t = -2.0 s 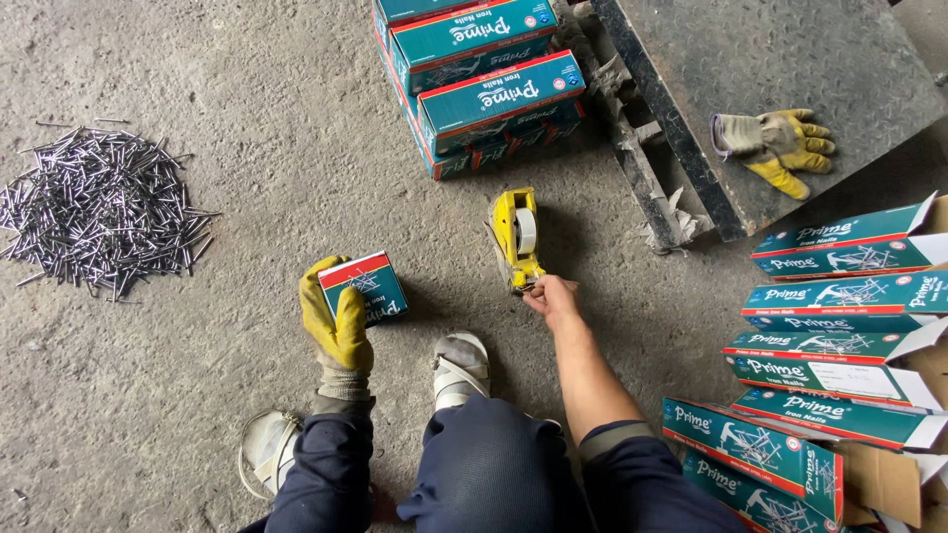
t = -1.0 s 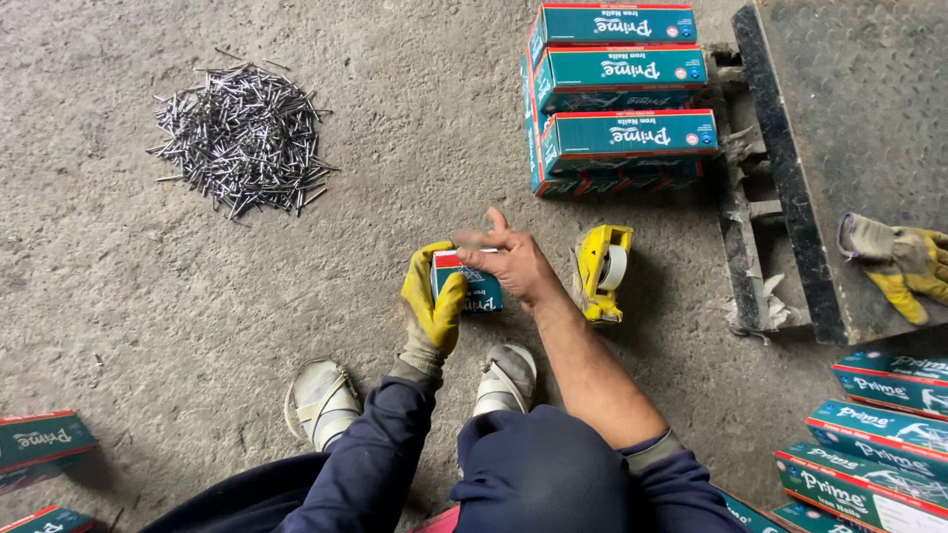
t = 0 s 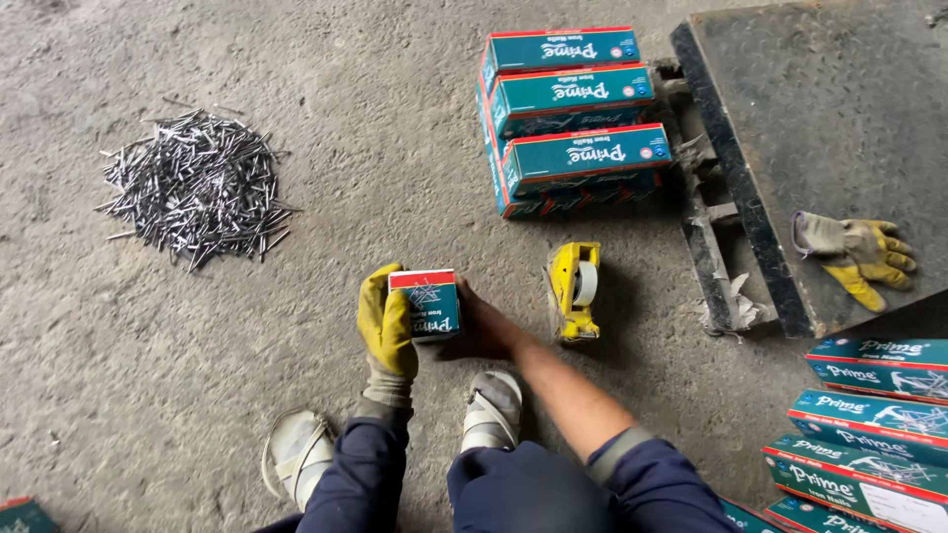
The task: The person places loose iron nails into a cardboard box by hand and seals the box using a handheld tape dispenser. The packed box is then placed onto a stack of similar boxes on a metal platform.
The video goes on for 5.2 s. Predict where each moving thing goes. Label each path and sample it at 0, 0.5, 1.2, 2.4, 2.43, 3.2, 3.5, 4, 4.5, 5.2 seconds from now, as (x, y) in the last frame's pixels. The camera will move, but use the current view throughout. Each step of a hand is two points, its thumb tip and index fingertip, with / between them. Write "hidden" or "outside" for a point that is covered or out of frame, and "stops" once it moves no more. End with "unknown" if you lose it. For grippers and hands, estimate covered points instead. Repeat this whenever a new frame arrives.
teal Prime nail box: (425, 305) (489, 173) (526, 82) stops
teal Prime nail box: (867, 462) (867, 462) (867, 462) (867, 462) (883, 467) (754, 363) (525, 271) (454, 288) (443, 283) (443, 283)
left hand: (397, 296)/(394, 270) (334, 282)/(332, 259) (375, 285)/(358, 270) (350, 288)/(344, 273) (351, 289)/(345, 273) (374, 278)/(371, 262) (448, 270)/(432, 246) (418, 272)/(417, 258) (398, 241)/(424, 236) (447, 280)/(448, 241)
right hand: (457, 278)/(432, 298) (476, 203)/(530, 150) (508, 96)/(541, 50) outside outside (874, 385)/(915, 398) (611, 312)/(608, 321) (450, 352)/(467, 267) (441, 261)/(462, 253) (486, 241)/(477, 240)

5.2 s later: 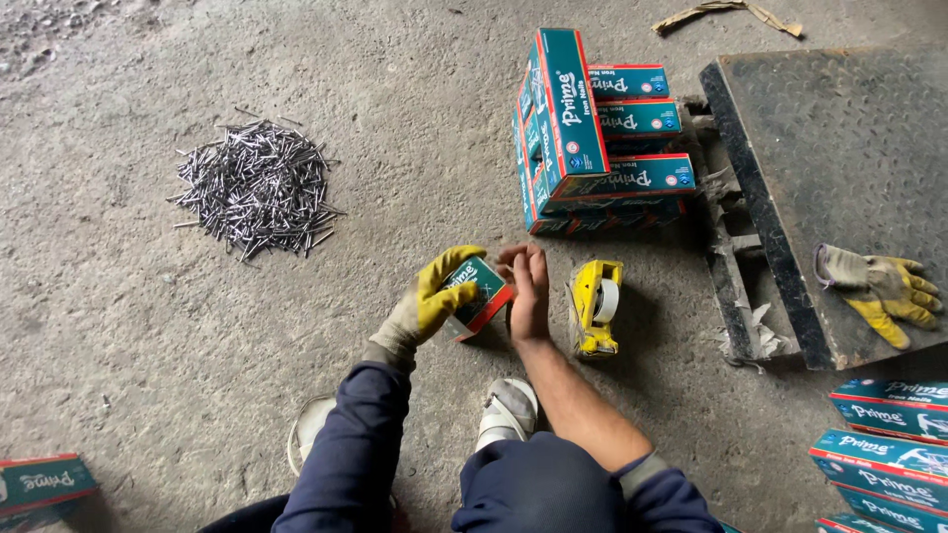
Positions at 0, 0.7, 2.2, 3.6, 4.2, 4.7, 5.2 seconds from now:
teal Prime nail box: (474, 293) (463, 304) (465, 307) (476, 308) (464, 308) (545, 282) (640, 113)
left hand: (482, 287)/(485, 252) (460, 296)/(453, 265) (465, 306)/(459, 274) (471, 304)/(459, 269) (446, 295)/(447, 270) (391, 275)/(401, 252) (422, 297)/(418, 282)
right hand: (519, 254)/(511, 254) (577, 284)/(574, 286) (584, 360)/(587, 364) (476, 269)/(523, 231) (480, 358)/(494, 283) (515, 321)/(555, 282) (624, 115)/(669, 68)

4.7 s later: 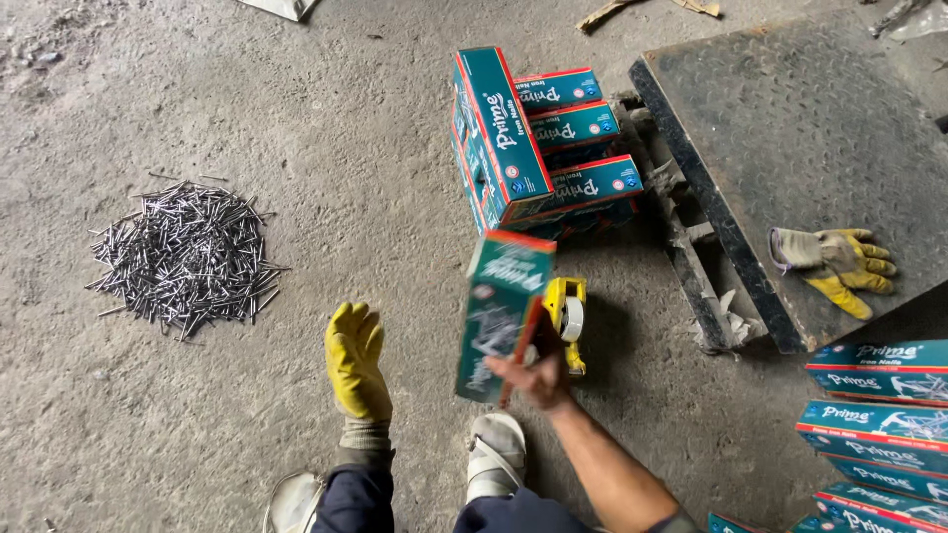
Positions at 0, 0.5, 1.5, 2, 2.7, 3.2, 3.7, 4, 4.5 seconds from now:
teal Prime nail box: (504, 314) (555, 102) (526, 101) (540, 98) (561, 158) stops
teal Prime nail box: (730, 526) (730, 526) (730, 526) (730, 526) (730, 526) outside (555, 441) (464, 342) (446, 342)
left hand: (337, 336)/(346, 306) (379, 346)/(374, 329) (360, 359)/(362, 342) (369, 351)/(370, 334) (362, 347)/(368, 326) (355, 351)/(361, 322) (443, 334)/(435, 309) (435, 332)/(435, 308) (420, 320)/(413, 299)
right hand: (479, 360)/(515, 309) (556, 122)/(593, 68) (542, 145)/(558, 102) (545, 132)/(569, 93) outside outside (659, 442)/(631, 443) (490, 391)/(463, 403) (438, 388)/(458, 322)

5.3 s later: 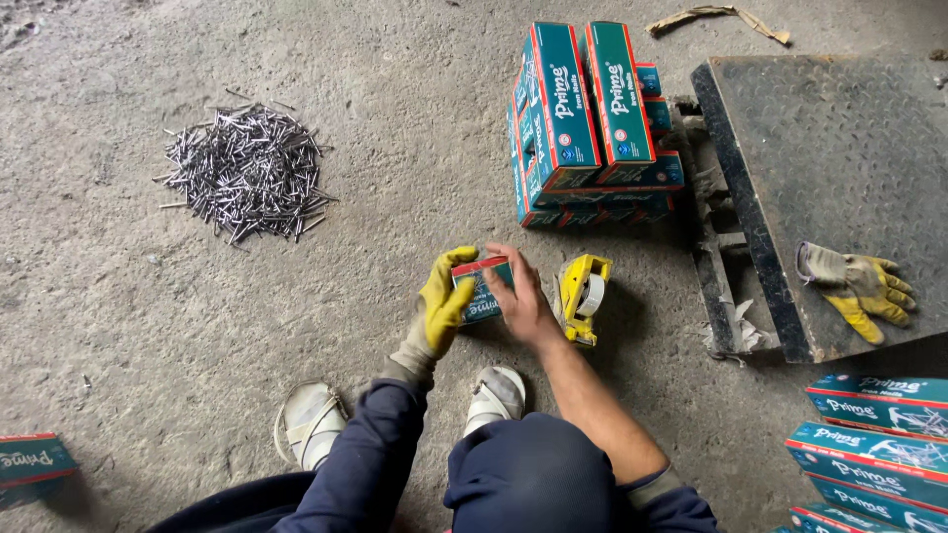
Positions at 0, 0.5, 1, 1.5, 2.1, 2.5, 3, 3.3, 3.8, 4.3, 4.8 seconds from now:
teal Prime nail box: (483, 289) (479, 297) (472, 306) (474, 307) (476, 306) (479, 308) (480, 307) (481, 307) (480, 309) (466, 294) (478, 274)
yellow tape dispenser: (581, 299) (581, 299) (575, 304) (569, 317) (568, 311) (570, 313) (578, 301) stops
left hand: (468, 281)/(469, 254) (480, 294)/(466, 273) (470, 299)/(460, 279) (472, 299)/(462, 276) (473, 299)/(463, 276) (475, 300)/(464, 276) (475, 301)/(465, 277) (478, 300)/(467, 276) (477, 306)/(463, 278) (443, 277)/(444, 262) (343, 264)/(370, 246)
right hand: (487, 272)/(490, 250) (529, 266)/(508, 268) (580, 312)/(566, 326) (582, 337)/(579, 346) (575, 356)/(574, 362) (576, 362)/(572, 368) (539, 310)/(529, 303) (469, 279)/(467, 270) (474, 279)/(480, 275) (497, 361)/(493, 267) (472, 320)/(502, 273)

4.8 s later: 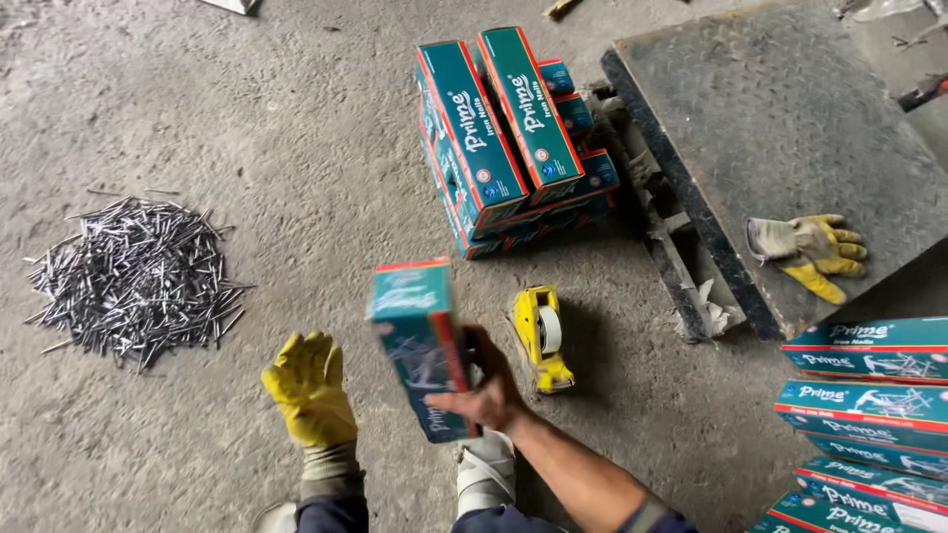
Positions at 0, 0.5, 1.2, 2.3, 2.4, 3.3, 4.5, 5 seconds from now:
teal Prime nail box: (424, 349) (602, 67) (565, 84) (617, 154) stops
teal Prime nail box: outside outside outside outside outside outside (437, 356) (435, 378)
left hand: (266, 375)/(297, 339) (348, 354)/(350, 339) (350, 365)/(351, 350) (345, 364)/(350, 349) (346, 365)/(351, 349) (446, 358)/(434, 330) (394, 341)/(405, 328) (435, 376)/(441, 329)
right hand: (430, 402)/(451, 335) (618, 110)/(673, 43) (587, 157)/(605, 108) outside outside (707, 475)/(690, 468) (436, 350)/(446, 329) (478, 329)/(464, 325)

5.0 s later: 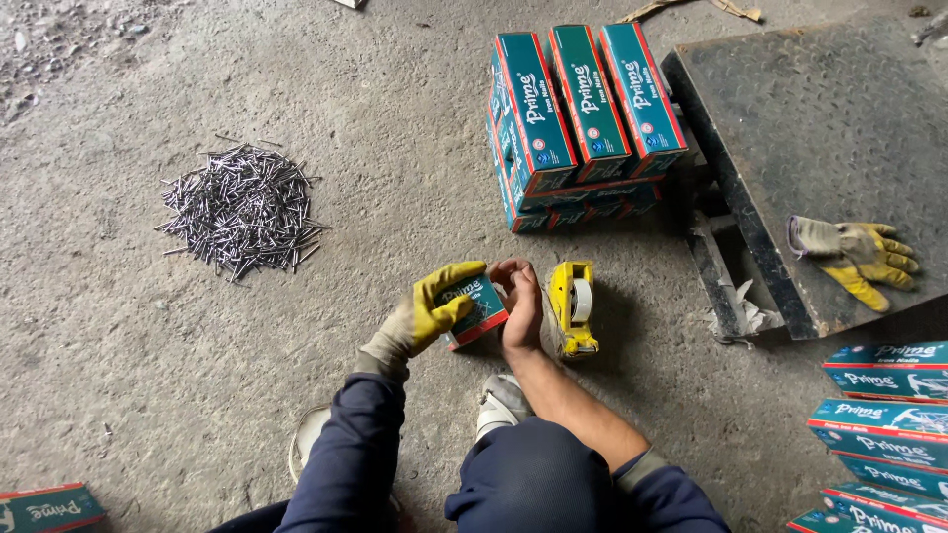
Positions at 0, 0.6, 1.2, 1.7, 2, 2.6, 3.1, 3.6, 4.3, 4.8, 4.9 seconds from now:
teal Prime nail box: (472, 308) (451, 282) (456, 313) stops
left hand: (473, 301)/(484, 265) (443, 275)/(429, 271) (445, 302)/(449, 281) (443, 305)/(446, 284) (444, 304)/(447, 282) (447, 306)/(450, 285) (445, 304)/(449, 283) (448, 303)/(449, 281) (449, 304)/(448, 280) (440, 302)/(444, 282) (435, 298)/(442, 276)
right hand: (516, 273)/(503, 269) (481, 264)/(470, 262) (605, 318)/(608, 323) (580, 317)/(575, 328) (580, 350)/(585, 356) (591, 355)/(589, 364) (588, 358)/(596, 363) (479, 290)/(472, 286) (460, 285)/(467, 287) (467, 367)/(480, 297) (474, 366)/(492, 288)

